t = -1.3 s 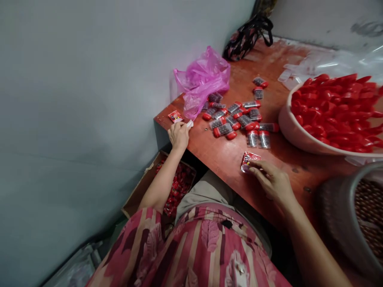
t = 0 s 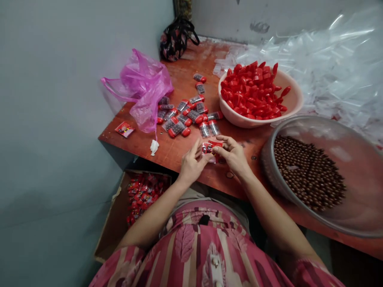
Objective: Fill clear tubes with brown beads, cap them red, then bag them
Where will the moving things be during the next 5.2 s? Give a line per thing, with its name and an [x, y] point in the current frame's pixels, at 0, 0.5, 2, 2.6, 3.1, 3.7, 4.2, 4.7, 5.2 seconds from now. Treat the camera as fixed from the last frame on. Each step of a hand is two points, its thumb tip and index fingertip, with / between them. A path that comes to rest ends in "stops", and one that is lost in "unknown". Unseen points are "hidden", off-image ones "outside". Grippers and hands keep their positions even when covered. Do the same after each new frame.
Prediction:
red printed wrapper: [211, 149] [206, 149] [209, 152] [224, 154] [225, 152] [221, 150] [215, 149] [199, 161] [128, 195]
red-capped bead tube: [214, 127] [215, 127] [231, 167] [232, 168] [230, 170] [230, 168] [222, 165] [204, 168] [135, 194]
left hand: [212, 154]/[208, 144] [203, 150]/[201, 155] [211, 148]/[208, 150] [224, 151]/[221, 154] [233, 161]/[229, 160] [230, 158]/[228, 161] [228, 159]/[224, 161] [213, 176]/[214, 178] [138, 194]/[149, 188]
right hand: [213, 147]/[215, 139] [213, 125]/[217, 126] [230, 172]/[231, 166] [229, 172]/[231, 166] [231, 172]/[230, 171] [223, 170]/[228, 168] [228, 171]/[225, 163] [209, 177]/[218, 171] [164, 207]/[173, 191]

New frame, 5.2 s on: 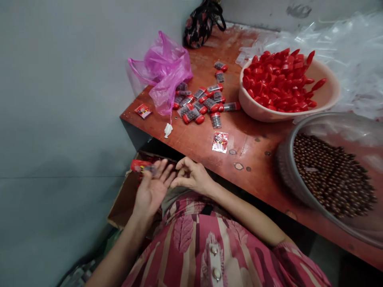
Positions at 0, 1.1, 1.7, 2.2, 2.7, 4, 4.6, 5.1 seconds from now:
red printed wrapper: [220, 142] [237, 135] [235, 138] [233, 141] [192, 135] [205, 125] [204, 129] [201, 133]
red-capped bead tube: [216, 120] [216, 120] [216, 120] [216, 120] [216, 117] [214, 147] [215, 147] [210, 147]
right hand: [172, 182]/[181, 171] [227, 138]/[233, 130] unknown

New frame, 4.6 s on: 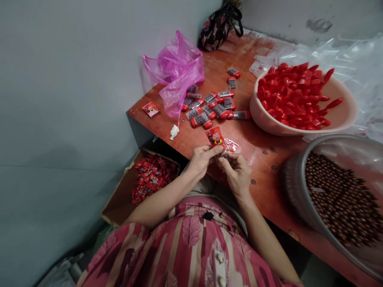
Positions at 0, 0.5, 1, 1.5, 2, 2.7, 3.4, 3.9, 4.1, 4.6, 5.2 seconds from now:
red printed wrapper: [215, 138] [211, 142] [212, 146] [214, 150] [202, 155] hidden hidden hidden hidden hidden hidden
red-capped bead tube: [222, 155] [218, 156] [216, 157] [217, 158] [206, 162] hidden hidden hidden hidden hidden hidden
red printed wrapper: [232, 147] [232, 147] [232, 147] [232, 147] [232, 147] [229, 150] [222, 150] [200, 142] [202, 140] [202, 138] [220, 135]
red-capped bead tube: [241, 115] [241, 115] [241, 115] [241, 115] [241, 115] [241, 115] [241, 115] [237, 123] [239, 130] [224, 147] [225, 152]
left hand: [224, 147]/[222, 151] [221, 150]/[218, 157] [222, 156]/[218, 163] [221, 156]/[218, 165] [209, 161]/[210, 165] [228, 152]/[230, 144] [224, 149]/[224, 155] [204, 141]/[201, 147] [203, 138]/[202, 142] [201, 135]/[203, 138] [224, 140]/[222, 144]
right hand: [221, 159]/[225, 156] [219, 162]/[221, 160] [219, 162]/[222, 162] [218, 162]/[225, 162] [208, 165]/[214, 165] [239, 158]/[239, 161] [230, 141]/[230, 138] [239, 127]/[230, 123] [246, 129]/[248, 124] [223, 151]/[224, 150] [223, 159]/[225, 156]

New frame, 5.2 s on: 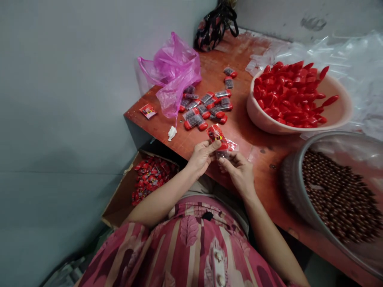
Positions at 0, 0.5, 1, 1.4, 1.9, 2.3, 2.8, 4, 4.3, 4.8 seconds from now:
red printed wrapper: [217, 136] [219, 137] [217, 139] [213, 141] [219, 142] [216, 144] [210, 151] hidden hidden hidden
red-capped bead tube: [223, 151] [227, 153] [223, 158] [218, 160] [221, 158] [220, 157] [214, 159] hidden hidden hidden
red printed wrapper: [232, 147] [232, 147] [232, 147] [232, 147] [232, 147] [232, 147] [232, 147] [231, 146] [220, 149] [192, 145]
left hand: [221, 140]/[220, 144] [228, 147]/[226, 150] [227, 147]/[225, 154] [221, 149]/[221, 154] [218, 149]/[222, 156] [219, 153]/[220, 161] [218, 160]/[219, 166] [227, 152]/[229, 144] [220, 150]/[220, 156] [195, 142]/[193, 149]
right hand: [220, 159]/[223, 156] [223, 158]/[226, 155] [224, 157]/[228, 157] [220, 160]/[224, 160] [224, 158]/[227, 158] [221, 160]/[224, 158] [217, 162]/[223, 160] [235, 148]/[241, 143] [224, 144]/[226, 138] [207, 116]/[219, 113]

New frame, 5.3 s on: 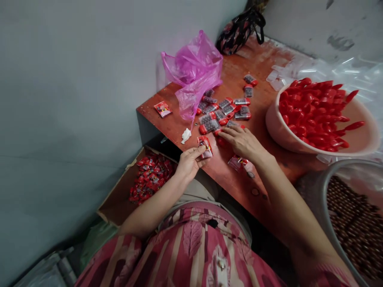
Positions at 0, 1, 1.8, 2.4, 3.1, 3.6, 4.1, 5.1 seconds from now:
red printed wrapper: [205, 147] [226, 144] [236, 146] [238, 152] [175, 159] hidden hidden hidden
red-capped bead tube: [221, 137] [233, 161] [237, 161] [241, 162] [178, 160] hidden hidden hidden
red printed wrapper: [238, 163] [238, 163] [238, 163] [238, 163] [238, 163] [244, 159] [249, 158] [215, 146]
red-capped bead tube: [235, 125] [235, 125] [235, 125] [235, 125] [235, 125] [235, 125] [235, 125] [241, 137]
left hand: [205, 146]/[203, 150] [227, 144]/[224, 148] [240, 151]/[235, 154] [245, 162]/[239, 165] [179, 165]/[191, 166] [242, 163]/[246, 154] [245, 162]/[248, 152] [213, 143]/[212, 146]
right hand: [231, 138]/[220, 132] [237, 165]/[232, 160] [240, 166]/[237, 158] [243, 164]/[243, 163] [232, 168]/[232, 165] [260, 168]/[257, 169] [252, 159]/[258, 150] [250, 135]/[239, 129]

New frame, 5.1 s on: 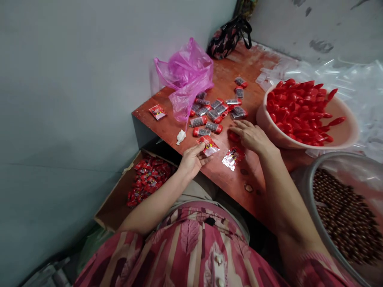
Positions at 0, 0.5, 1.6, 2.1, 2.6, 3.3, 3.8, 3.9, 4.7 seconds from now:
red printed wrapper: [208, 146] [210, 146] [233, 146] [230, 145] [227, 151] hidden hidden hidden hidden
red-capped bead tube: [234, 136] [231, 160] [235, 162] [238, 160] [232, 164] hidden hidden hidden hidden
red printed wrapper: [231, 159] [231, 159] [231, 159] [231, 159] [231, 159] [231, 159] [237, 157] [239, 159] [194, 155]
left hand: [206, 143]/[205, 146] [209, 140]/[208, 143] [236, 154]/[232, 157] [236, 155]/[232, 161] [233, 162]/[230, 168] [186, 174]/[191, 168] [233, 158]/[236, 152] [234, 158]/[237, 153] [195, 159]/[193, 162]
right hand: [241, 134]/[231, 128] [228, 163]/[230, 161] [229, 165]/[231, 163] [229, 165]/[232, 163] [231, 168]/[233, 163] [245, 163]/[244, 163] [254, 163]/[252, 165] [254, 160]/[253, 160] [204, 138]/[203, 132]

